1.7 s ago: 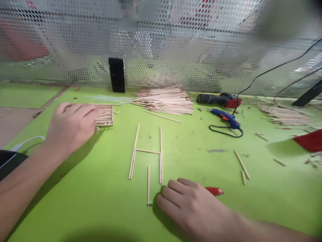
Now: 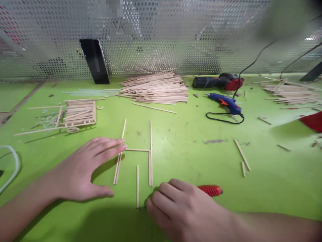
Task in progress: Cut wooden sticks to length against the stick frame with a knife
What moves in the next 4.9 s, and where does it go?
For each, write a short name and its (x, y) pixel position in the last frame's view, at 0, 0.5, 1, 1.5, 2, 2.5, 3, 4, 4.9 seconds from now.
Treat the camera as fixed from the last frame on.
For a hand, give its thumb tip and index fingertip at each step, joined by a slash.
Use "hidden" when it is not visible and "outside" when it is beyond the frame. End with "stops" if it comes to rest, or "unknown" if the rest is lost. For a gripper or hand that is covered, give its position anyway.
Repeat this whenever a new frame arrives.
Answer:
red utility knife: (185, 198) (179, 192) (167, 167) (165, 163) (168, 164) (167, 164) (169, 162) (171, 160) (171, 160)
short wooden stick: (138, 186) (138, 186) (130, 161) (131, 154) (131, 155) (130, 155) (134, 154) (140, 153) (139, 153)
H-shaped stick frame: (137, 150) (134, 136) (132, 133) stops
left hand: (115, 186)/(124, 146) (126, 165)/(128, 138) (122, 160)/(135, 153) (120, 167)/(135, 164) (121, 168)/(136, 164) (124, 166)/(136, 160) (131, 159)/(136, 163) (141, 157)/(140, 161) (124, 166)/(142, 162)
right hand: (152, 211)/(154, 211) (149, 197)/(150, 199) (144, 170)/(147, 176) (143, 167)/(145, 170) (145, 167)/(146, 170) (144, 168)/(146, 170) (146, 167)/(146, 170) (150, 166)/(150, 170) (148, 166)/(147, 166)

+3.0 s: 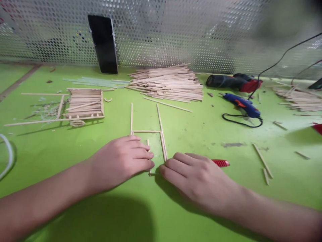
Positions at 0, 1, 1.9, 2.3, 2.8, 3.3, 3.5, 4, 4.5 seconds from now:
red utility knife: (193, 168) (195, 165) (197, 167) (195, 167) (194, 167) (195, 165) (192, 166) (191, 168) (187, 166)
short wooden stick: (149, 157) (155, 154) (157, 155) (153, 155) (153, 155) (154, 155) (152, 155) (151, 156) (148, 156)
left hand: (148, 163)/(152, 167) (160, 161)/(157, 165) (141, 170)/(160, 166) (143, 178)/(161, 168) (142, 176)/(157, 165) (145, 186)/(163, 160) (144, 182)/(161, 158) (141, 178)/(163, 172) (141, 178)/(158, 157)
right hand: (166, 173)/(163, 175) (170, 172)/(168, 175) (170, 173)/(165, 171) (167, 171)/(165, 173) (162, 175)/(163, 167) (171, 167)/(168, 169) (170, 169)/(166, 171) (169, 167)/(167, 171) (167, 166)/(165, 170)

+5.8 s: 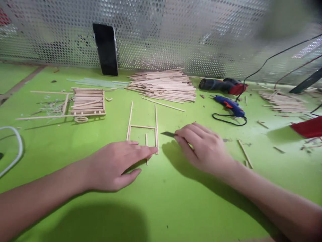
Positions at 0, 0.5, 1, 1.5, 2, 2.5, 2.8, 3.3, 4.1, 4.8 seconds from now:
red utility knife: (194, 138) (193, 135) (193, 135) (193, 135) (193, 135) (193, 135) (193, 135) (193, 135) (192, 132) (174, 165)
short wooden stick: (147, 149) (145, 159) (156, 174) (151, 169) (150, 166) (151, 164) (151, 163) (157, 167) (144, 156) (145, 155)
left hand: (140, 167)/(158, 152) (130, 145)/(146, 144) (136, 156)/(149, 156) (143, 172)/(153, 167) (142, 167)/(152, 162) (140, 173)/(158, 169) (140, 175)/(156, 169) (141, 151)/(146, 138) (142, 160)/(151, 157) (142, 159)/(153, 158)
right hand: (177, 136)/(175, 139) (156, 169)/(145, 163) (155, 175)/(156, 174) (157, 170)/(164, 174) (158, 166)/(167, 171) (163, 165)/(167, 172) (163, 165)/(166, 170) (163, 164)/(158, 164) (184, 132)/(186, 129) (166, 163)/(164, 165)

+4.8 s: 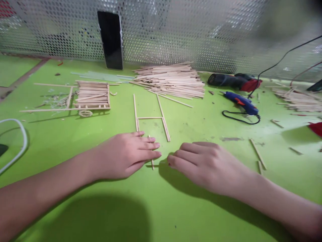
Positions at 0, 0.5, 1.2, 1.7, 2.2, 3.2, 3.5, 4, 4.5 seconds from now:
left hand: (149, 157)/(160, 156) (136, 154)/(158, 155) (137, 154)/(157, 157) (138, 156)/(156, 156) (138, 172)/(156, 157) (134, 169)/(156, 154) (136, 170)/(156, 156) (133, 173)/(156, 161) (130, 178)/(155, 171)
right hand: (175, 161)/(172, 163) (166, 161)/(163, 164) (165, 169)/(162, 170) (163, 166)/(163, 168) (163, 167)/(163, 171) (160, 164)/(160, 169) (161, 166)/(162, 171) (160, 167)/(161, 171) (160, 166)/(159, 170)

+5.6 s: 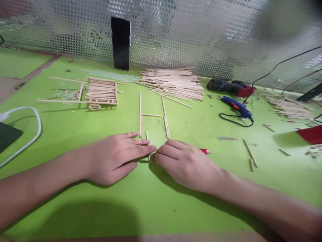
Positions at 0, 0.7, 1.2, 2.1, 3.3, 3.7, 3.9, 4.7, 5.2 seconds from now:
red utility knife: (176, 156) (179, 159) (178, 159) (176, 159) (172, 158) (178, 161) (187, 153) (204, 126) (204, 126)
short wooden stick: (148, 147) (150, 148) (149, 149) (149, 149) (145, 150) (147, 163) (140, 154) (150, 148) (152, 154)
left hand: (135, 161)/(155, 150) (137, 165)/(155, 154) (136, 162)/(152, 153) (132, 169)/(152, 167) (129, 164)/(147, 165) (148, 163)/(147, 160) (146, 155)/(144, 154) (154, 151)/(156, 149) (150, 158)/(151, 155)
right hand: (159, 159)/(158, 162) (161, 160)/(162, 165) (158, 161)/(160, 164) (159, 163)/(156, 166) (153, 163)/(152, 165) (163, 165)/(157, 167) (175, 152)/(169, 153) (162, 152)/(159, 154) (162, 153)/(165, 157)

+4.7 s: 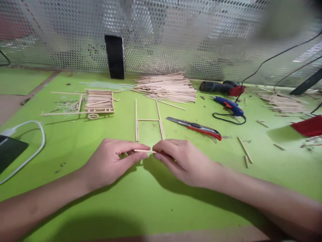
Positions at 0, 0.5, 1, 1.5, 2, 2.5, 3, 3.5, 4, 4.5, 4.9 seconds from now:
short wooden stick: (145, 151) (148, 157) (149, 156) (149, 156) (150, 155) (150, 157) (153, 152) (153, 153) (151, 164) (150, 168) (150, 167)
left hand: (148, 154)/(150, 153) (145, 161)/(147, 158) (141, 167)/(153, 157) (142, 165)/(152, 154) (141, 167)/(155, 157) (140, 166)/(153, 154) (147, 172)/(158, 154) (147, 168)/(158, 153) (150, 166)/(151, 166) (150, 169)/(150, 169) (149, 169)/(150, 169)
right hand: (155, 155)/(154, 157) (157, 156)/(161, 159) (165, 157)/(164, 161) (156, 157)/(162, 157) (164, 157)/(164, 161) (157, 156)/(161, 155) (167, 154)/(166, 158) (164, 154)/(166, 158) (159, 162)/(163, 168) stops

